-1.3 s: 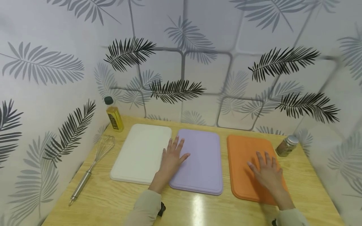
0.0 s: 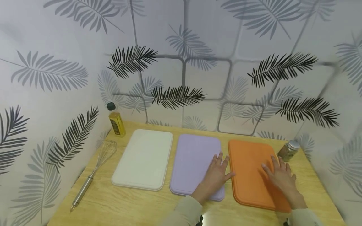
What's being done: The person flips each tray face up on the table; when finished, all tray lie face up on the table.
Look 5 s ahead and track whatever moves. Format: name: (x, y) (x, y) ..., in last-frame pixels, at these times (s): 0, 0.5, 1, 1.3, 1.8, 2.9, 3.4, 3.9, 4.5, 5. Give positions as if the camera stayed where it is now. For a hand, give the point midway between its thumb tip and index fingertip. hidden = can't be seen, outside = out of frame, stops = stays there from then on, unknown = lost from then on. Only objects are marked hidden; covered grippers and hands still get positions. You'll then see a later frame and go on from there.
left hand: (229, 160) (240, 168) (244, 177) (245, 182) (244, 185) (244, 185) (243, 185) (243, 186) (242, 186) (240, 186)
right hand: (261, 156) (263, 156) (264, 158) (263, 159) (262, 159) (273, 162) (275, 163) (275, 160) (275, 157) (276, 153)

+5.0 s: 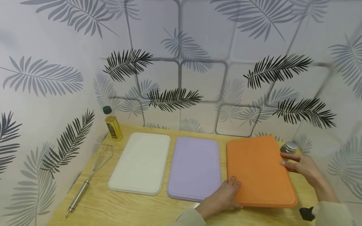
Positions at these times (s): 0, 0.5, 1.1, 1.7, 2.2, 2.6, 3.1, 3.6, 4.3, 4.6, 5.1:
orange tray: (260, 171) (260, 170) (260, 169) (259, 168) (258, 166) (256, 164) (255, 163) (252, 160) (249, 155) (246, 153) (244, 153)
left hand: (238, 188) (238, 188) (238, 189) (238, 189) (238, 188) (237, 188) (238, 188) (247, 176) (257, 168) (252, 167) (247, 166)
right hand: (273, 155) (274, 152) (271, 148) (270, 145) (266, 142) (263, 139) (260, 137) (256, 135) (250, 133) (247, 133) (242, 132)

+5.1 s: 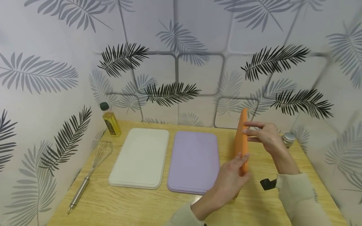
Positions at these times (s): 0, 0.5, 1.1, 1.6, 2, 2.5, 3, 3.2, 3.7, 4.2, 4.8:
orange tray: (242, 146) (239, 148) (236, 150) (237, 154) (237, 156) (237, 156) (240, 158) (241, 159) (245, 161) (252, 163) (258, 166)
left hand: (245, 159) (239, 158) (235, 158) (228, 157) (224, 156) (219, 156) (217, 159) (218, 161) (218, 165) (224, 170) (229, 174)
right hand: (240, 126) (239, 122) (249, 145) (245, 150) (246, 154) (248, 157) (256, 157) (259, 157) (264, 156) (267, 155) (270, 157)

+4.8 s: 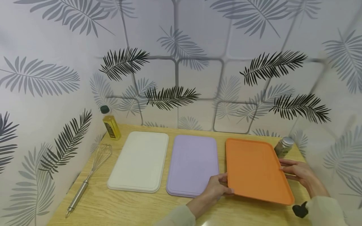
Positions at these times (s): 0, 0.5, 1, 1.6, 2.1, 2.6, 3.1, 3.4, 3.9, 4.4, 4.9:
left hand: (228, 177) (227, 177) (227, 177) (227, 179) (228, 179) (193, 160) (177, 151) (180, 154) (183, 156) stops
right hand: (269, 160) (267, 160) (267, 161) (266, 161) (266, 162) (268, 156) (243, 151) (226, 150) (210, 154) (207, 156) (206, 155)

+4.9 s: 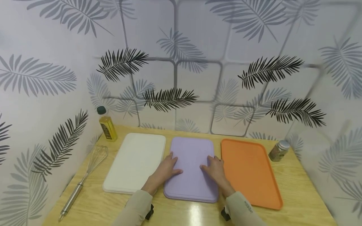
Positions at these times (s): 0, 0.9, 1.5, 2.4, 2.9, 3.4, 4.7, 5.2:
purple tray: (192, 168) (191, 168) (192, 166) (191, 164) (192, 163) (193, 162) stops
right hand: (204, 158) (209, 155) (212, 151) (211, 147) (211, 143) (210, 140) (209, 136) (208, 134)

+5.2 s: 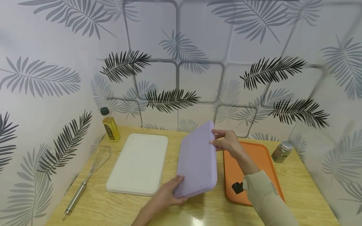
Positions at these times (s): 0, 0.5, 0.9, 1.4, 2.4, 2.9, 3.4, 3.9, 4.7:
purple tray: (196, 161) (196, 160) (196, 159) (195, 159) (192, 158) (189, 158) (186, 160) (184, 160) (182, 161)
left hand: (185, 182) (186, 183) (187, 183) (188, 184) (189, 176) (188, 169) (184, 167) (181, 167) (176, 168)
right hand: (210, 134) (207, 131) (204, 130) (200, 128) (195, 128) (191, 128) (186, 128) (182, 128) (197, 150)

